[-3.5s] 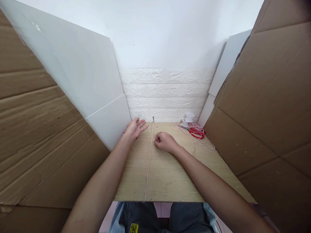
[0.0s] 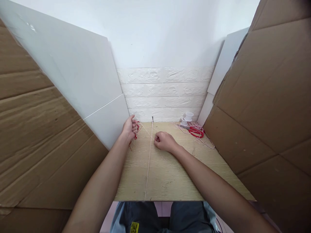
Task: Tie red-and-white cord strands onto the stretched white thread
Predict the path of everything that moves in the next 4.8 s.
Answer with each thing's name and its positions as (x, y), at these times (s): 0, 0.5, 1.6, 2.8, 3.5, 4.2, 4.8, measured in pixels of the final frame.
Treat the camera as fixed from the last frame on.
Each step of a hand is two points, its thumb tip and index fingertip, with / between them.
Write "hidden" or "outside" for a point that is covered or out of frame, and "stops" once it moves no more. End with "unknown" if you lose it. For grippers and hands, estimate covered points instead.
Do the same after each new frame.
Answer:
thin beige knotting thread: (148, 134) (148, 134) (150, 139) stops
left hand: (135, 115)/(135, 122) (126, 111)/(130, 120) (129, 120)/(126, 129) (147, 135)/(147, 136) (150, 135)/(147, 135) (149, 141)/(148, 142) (148, 139)/(147, 141)
right hand: (157, 141)/(157, 142) (157, 141)/(157, 142) (156, 141)/(158, 141) (158, 134)/(157, 131) (157, 138)/(155, 137) (155, 141)/(154, 141) (156, 140)/(156, 141)

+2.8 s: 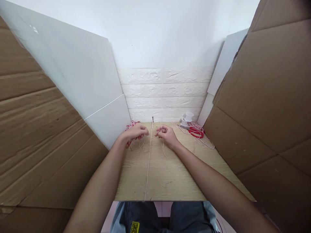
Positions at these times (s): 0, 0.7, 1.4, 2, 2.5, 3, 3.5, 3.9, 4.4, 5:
thin beige knotting thread: (151, 138) (151, 139) (151, 140) (151, 140) (152, 137) (152, 137) (151, 136) (151, 136) (151, 134) (152, 132)
left hand: (147, 135)/(148, 136) (151, 135)/(148, 136) (150, 141)/(148, 142) (148, 140)/(147, 141) (147, 138)/(145, 140) (150, 136)/(148, 139) (147, 136)/(146, 138) (146, 136)/(143, 137) (148, 135)/(150, 136) (145, 132)/(144, 134)
right hand: (158, 134)/(157, 131) (158, 138)/(155, 137) (155, 141)/(154, 141) (156, 141)/(156, 141) (158, 138)/(159, 139) (155, 137)/(156, 136) (157, 136)/(156, 137) (158, 137)/(158, 138) (155, 136)/(154, 135) (160, 133)/(158, 135)

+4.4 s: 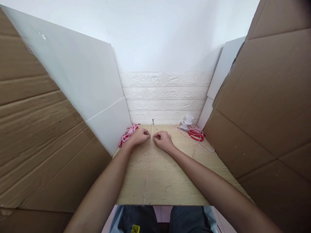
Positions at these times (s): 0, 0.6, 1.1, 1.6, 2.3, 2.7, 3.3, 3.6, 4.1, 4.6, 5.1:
thin beige knotting thread: (152, 137) (152, 134) (152, 133) stops
left hand: (148, 137)/(150, 138) (146, 134)/(145, 136) (146, 133)/(147, 133) (150, 134)/(152, 135) (149, 133)/(150, 133) (149, 132)/(149, 133) (147, 131)/(148, 133) stops
right hand: (155, 138)/(154, 138) (160, 136)/(158, 137) (159, 134)/(158, 135) (155, 135)/(153, 135) (156, 133)/(154, 132) (156, 132)/(155, 134) (158, 132)/(157, 134) (158, 132)/(157, 134) (159, 132)/(158, 134) (160, 133)/(157, 130) (160, 134)/(156, 133)

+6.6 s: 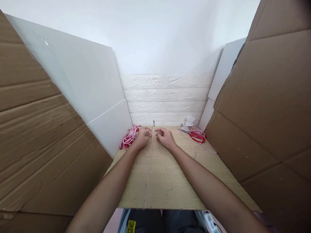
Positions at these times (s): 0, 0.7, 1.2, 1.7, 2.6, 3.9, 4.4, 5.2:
left hand: (147, 137)/(151, 138) (150, 136)/(157, 136) (149, 135)/(156, 135) stops
right hand: (159, 135)/(155, 132) (157, 133)/(154, 133) (158, 131)/(157, 134) (168, 125)/(163, 130) (162, 125)/(159, 131) (160, 126)/(158, 132) (163, 126)/(160, 130) (160, 128)/(157, 130)

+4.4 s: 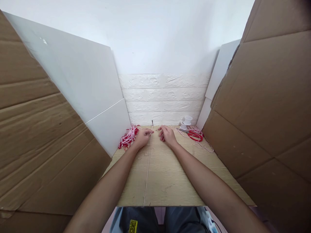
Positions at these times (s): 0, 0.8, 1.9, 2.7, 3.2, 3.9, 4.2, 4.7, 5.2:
left hand: (150, 134)/(155, 133) (150, 134)/(155, 133) (151, 134)/(157, 133) (153, 135)/(156, 135) (151, 134)/(153, 133) (151, 135)/(151, 137) (153, 136)/(151, 139) (150, 134)/(143, 137) (146, 136)/(143, 138)
right hand: (162, 125)/(158, 130) (158, 127)/(156, 130) (153, 133)/(153, 128) (155, 136)/(152, 130) (155, 136)/(153, 130) (156, 136)/(153, 130) (155, 136)/(153, 130) (157, 136)/(154, 130) (159, 134)/(155, 129)

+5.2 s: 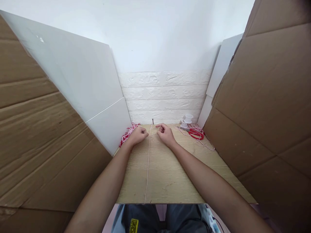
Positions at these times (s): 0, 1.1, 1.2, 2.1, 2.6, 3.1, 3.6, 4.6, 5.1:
thin beige knotting thread: (152, 133) (155, 132) (156, 131) (161, 129) (159, 132) (155, 135) (152, 133) (152, 140) (151, 142)
left hand: (147, 135)/(143, 137) (145, 135)/(143, 136) (145, 135)/(143, 137) (145, 136)/(143, 138) (146, 136)/(143, 138) (146, 136)/(149, 136) (145, 131)/(147, 132) (146, 137)/(148, 137) (147, 143)/(149, 140)
right hand: (159, 133)/(156, 128) (170, 124)/(166, 121) (172, 122)/(168, 120) (196, 115)/(193, 112) (194, 124)/(190, 122) (169, 141)/(167, 139) (159, 135)/(158, 132) (157, 146)/(158, 147) (155, 145)/(156, 146)

